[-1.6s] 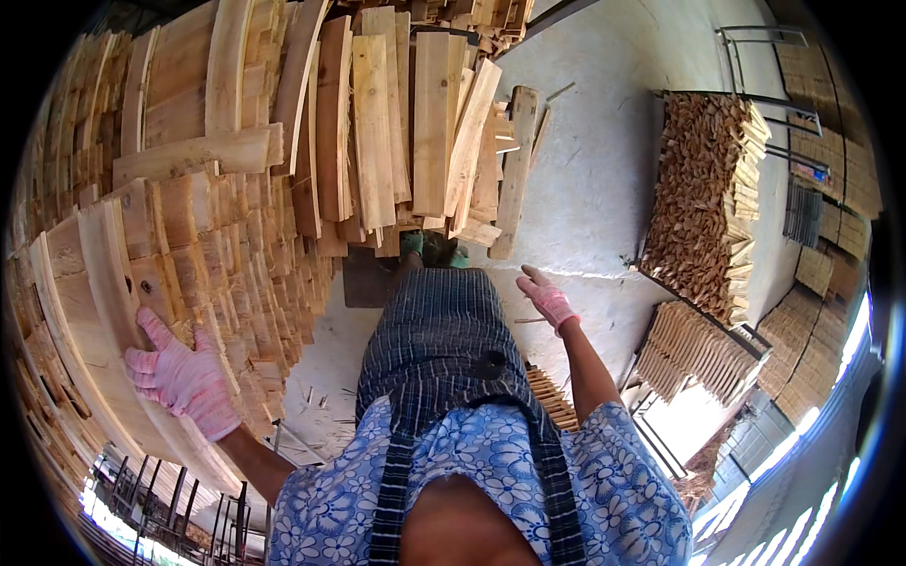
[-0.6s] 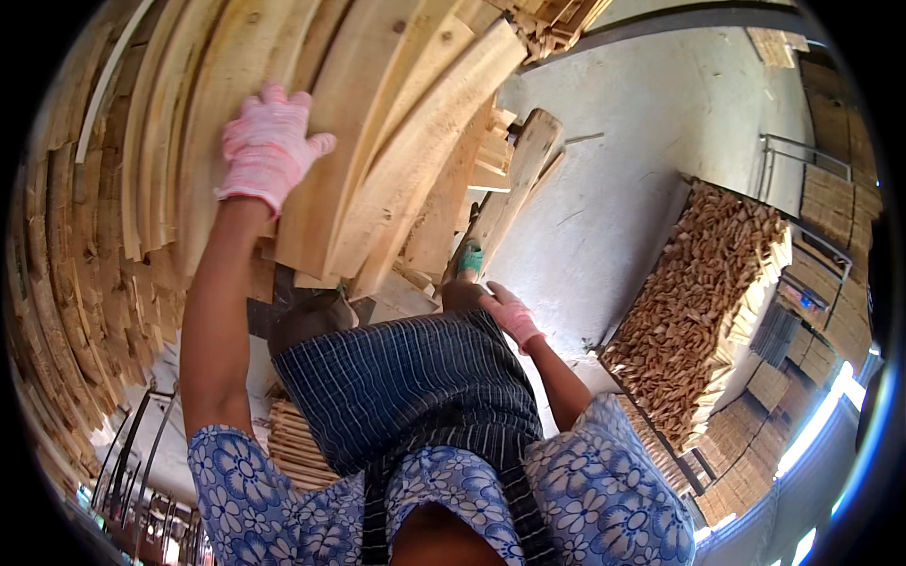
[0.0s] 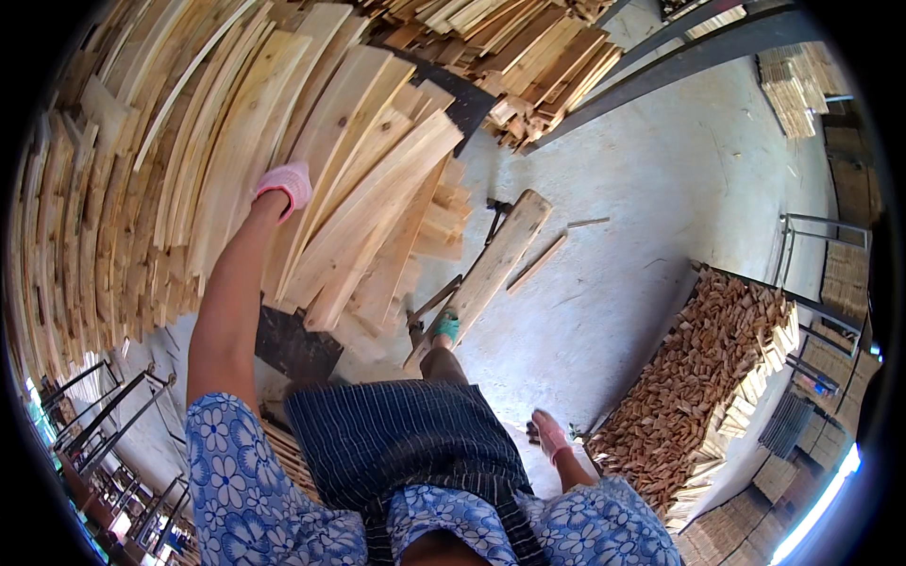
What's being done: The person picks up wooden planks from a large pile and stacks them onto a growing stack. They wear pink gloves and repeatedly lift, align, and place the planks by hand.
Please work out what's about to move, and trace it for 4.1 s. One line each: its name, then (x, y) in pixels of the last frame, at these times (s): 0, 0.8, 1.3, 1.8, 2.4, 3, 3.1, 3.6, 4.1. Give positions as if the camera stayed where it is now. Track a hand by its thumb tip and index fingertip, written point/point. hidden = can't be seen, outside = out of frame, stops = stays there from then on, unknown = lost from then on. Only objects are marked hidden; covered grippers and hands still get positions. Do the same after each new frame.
pale wooden plank: (187, 74) (187, 74) (187, 74) (187, 74) (187, 74) (239, 92) (244, 94) outside (155, 34)
left hand: (301, 196)/(293, 173) (325, 205)/(318, 192) (315, 204)/(303, 200) (294, 226)/(294, 224) (326, 205)/(311, 199) (220, 110)/(210, 102) (232, 113)/(222, 110) outside (147, 68)/(147, 76)
right hand: (533, 413)/(531, 409) (515, 279)/(518, 250) (717, 187)/(724, 149) unknown

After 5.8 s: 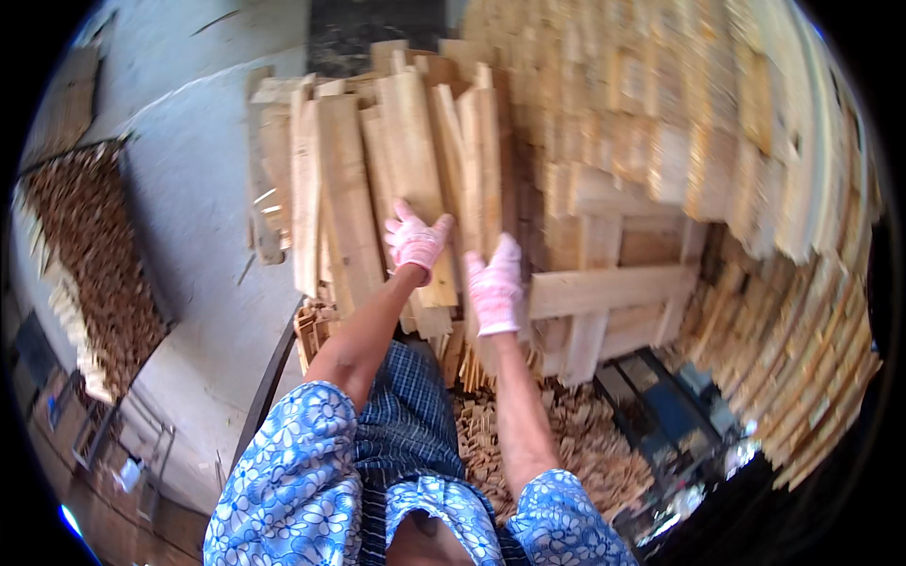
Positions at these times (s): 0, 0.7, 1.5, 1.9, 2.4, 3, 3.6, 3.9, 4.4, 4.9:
yellowish wooden plank: (415, 181) (327, 230) (638, 269) (624, 227) stops
brown wooden plank: (484, 163) (615, 327) (612, 320) (607, 317) (622, 258) (625, 268) stops
smooth tan plank: hidden hidden hidden hidden (398, 218) (411, 212) (399, 248) (356, 283) (438, 248) (618, 321)
bunch of knotty planks: hidden hidden hidden (492, 194) (492, 194) (498, 162) (469, 252) (415, 283) (595, 383) (631, 297)
left hand: (447, 222)/(393, 204) (321, 250)/(279, 210) (595, 293)/(622, 266) (443, 325)/(444, 294) (347, 318)/(338, 306) (415, 281)/(384, 274) (412, 290)/(400, 281) (401, 355)/(394, 325) (401, 389)/(411, 357) (548, 347)/(583, 302)
right hand: (470, 253)/(504, 235) (623, 339)/(616, 332) (616, 301)/(635, 324) (624, 301)/(637, 322) (639, 251)/(659, 258) (487, 253)/(525, 224) (460, 348)/(500, 317) (442, 401)/(474, 359) (515, 452)/(548, 436) (577, 338)/(584, 334)

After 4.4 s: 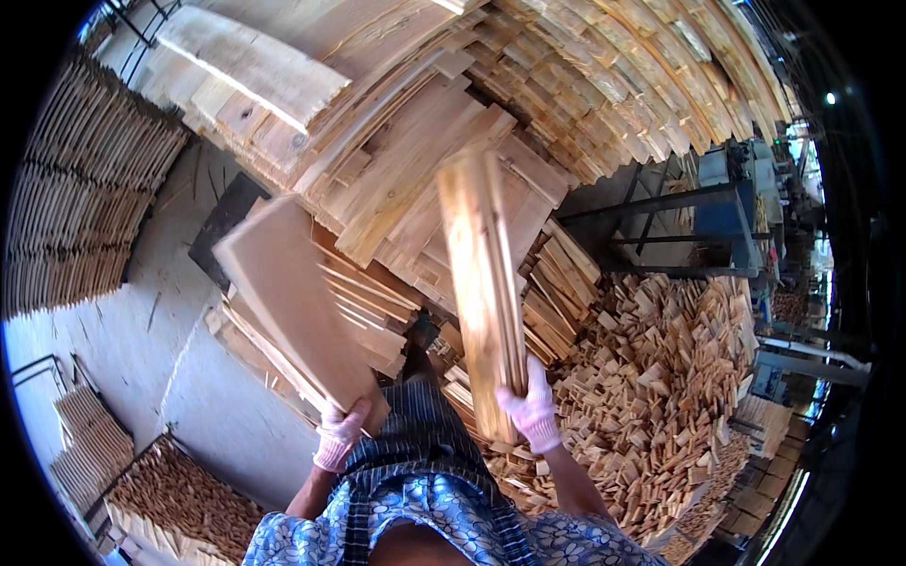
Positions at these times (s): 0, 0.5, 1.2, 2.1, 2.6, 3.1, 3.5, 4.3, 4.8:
smooth tan plank: (300, 314) (446, 241) (511, 235) (505, 226) (500, 235) stops
bunch of knotty planks: (481, 290) (493, 208) (486, 204) (477, 215) stops
bunch of pale planks: (306, 284) (306, 284) (306, 284) (306, 284) (306, 284) (306, 274) (303, 274) (280, 349) (224, 342)
narrow wooden planks: hidden hidden hidden hidden (320, 277) (327, 251) (328, 253) (338, 260) (400, 296)
left hand: (364, 405)/(354, 382) (419, 303)/(406, 258) (438, 282)/(433, 258) (457, 281)/(449, 249) (342, 410)/(336, 412) (373, 289)/(354, 309) (364, 295)/(351, 308) (326, 387)/(311, 390) (251, 388)/(236, 378)
right hand: (496, 390)/(520, 358) (494, 273)/(505, 264) (487, 248)/(531, 227) (497, 216)/(537, 218) (399, 296)/(395, 269) (383, 295)/(385, 253) (381, 297)/(383, 264) (384, 297)/(398, 282) (452, 364)/(471, 342)

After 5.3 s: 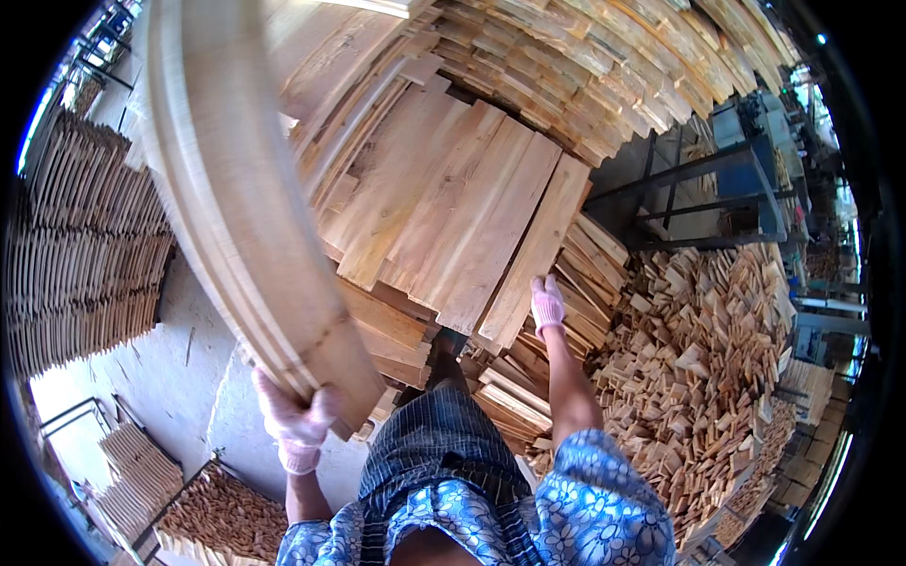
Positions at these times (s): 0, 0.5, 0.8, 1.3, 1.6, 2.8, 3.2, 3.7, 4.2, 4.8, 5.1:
bunch of pale planks: (248, 226) (465, 204) (435, 219) (488, 220) (495, 218) (484, 211) (478, 146) (471, 134) (480, 139) stops
narrow wooden planks: (537, 250) (563, 246) (516, 210) (516, 210) (516, 210) (516, 210) (516, 210) (516, 210) (516, 210) (516, 210) hidden
orange-toned wooden plank: (385, 314) (385, 314) (385, 314) (385, 314) (354, 299) (422, 213) (445, 254) (365, 387) (391, 325) (417, 337) (444, 285)
left hand: (323, 390)/(258, 353) (456, 278)/(430, 262) (442, 287)/(416, 279) (379, 360)/(377, 364) (370, 289)/(340, 307) (444, 202)/(404, 185) (465, 263)/(417, 231) (368, 368)/(355, 358) (371, 319)/(377, 317) (408, 325)/(414, 323) (445, 293)/(429, 281)
right hand: (529, 282)/(538, 273) (548, 253)/(577, 241) (463, 225)/(491, 220) (489, 229)/(523, 197) (496, 226)/(531, 196) (475, 252)/(507, 217) (496, 181)/(496, 136) (485, 162)/(497, 127) (484, 161)/(492, 125) (458, 247)/(449, 207) (466, 322)/(455, 257)

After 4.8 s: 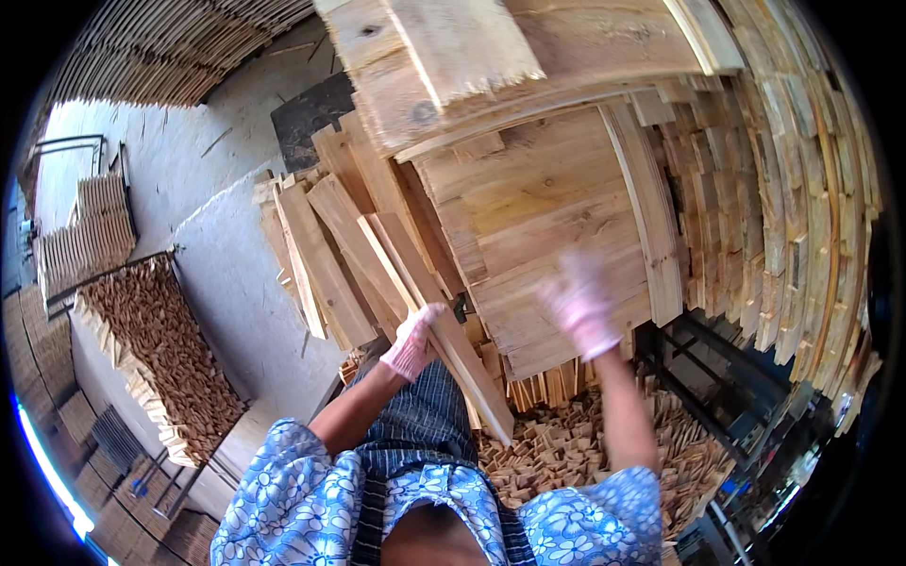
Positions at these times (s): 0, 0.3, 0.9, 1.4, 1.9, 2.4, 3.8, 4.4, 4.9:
orange-toned wooden plank: (439, 325) (502, 311) (517, 239) (524, 256) (524, 256) (524, 256) (524, 256) (541, 319) (555, 323)
bunch of wide planks: (326, 266) (326, 266) (326, 266) (327, 255) (324, 269) (329, 317) (575, 201) (561, 210) (537, 191)
bunch of tan planks: (357, 252) (357, 252) (357, 252) (370, 238) (373, 243) (371, 316) hidden hidden hidden
left hand: (440, 307)/(446, 307) (501, 321)/(491, 287) (343, 351)/(340, 350) (362, 286)/(333, 295) (360, 305)/(340, 301) (384, 375)/(374, 360) (502, 309)/(528, 240) (539, 282)/(566, 240) (552, 286)/(568, 251)
right hand: (543, 284)/(567, 243) (494, 355)/(535, 294) (502, 284)/(515, 242) (389, 291)/(403, 248) (390, 292)/(408, 240) (380, 366)/(392, 307) (557, 192)/(590, 196) (576, 346)/(582, 345) (581, 351)/(594, 345)

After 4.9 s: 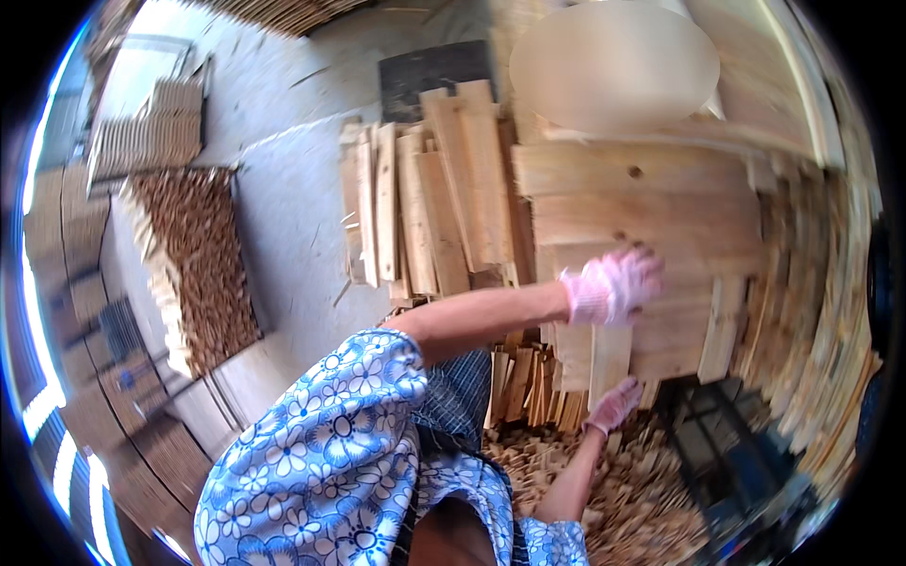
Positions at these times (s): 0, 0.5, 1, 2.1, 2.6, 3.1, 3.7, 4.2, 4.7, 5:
bunch of light knotty planks: (385, 201) (385, 201) (365, 211) (357, 227) (366, 251) (636, 325) (688, 261) (692, 335) (649, 338) (641, 342)
slim tan planks: (484, 184) (484, 184) (500, 193) (438, 225) (399, 254) (678, 361) (662, 348) (655, 364) hidden hidden
left hand: (631, 309)/(654, 281) (414, 258)/(388, 238) (396, 247)/(375, 229) (383, 264)/(369, 249) (409, 328)/(386, 297) (497, 374)/(541, 303) (622, 285)/(646, 243) (607, 384)/(634, 343) (472, 361)/(471, 341) (429, 316)/(426, 313)
right hand: (623, 380)/(635, 379) (483, 234)/(515, 204) (501, 221)/(529, 190) (440, 282)/(469, 247) (393, 311)/(423, 264) (603, 360)/(650, 378) (660, 330)/(682, 350) (677, 339)/(665, 323) (674, 340)/(680, 349) (511, 338)/(525, 318)

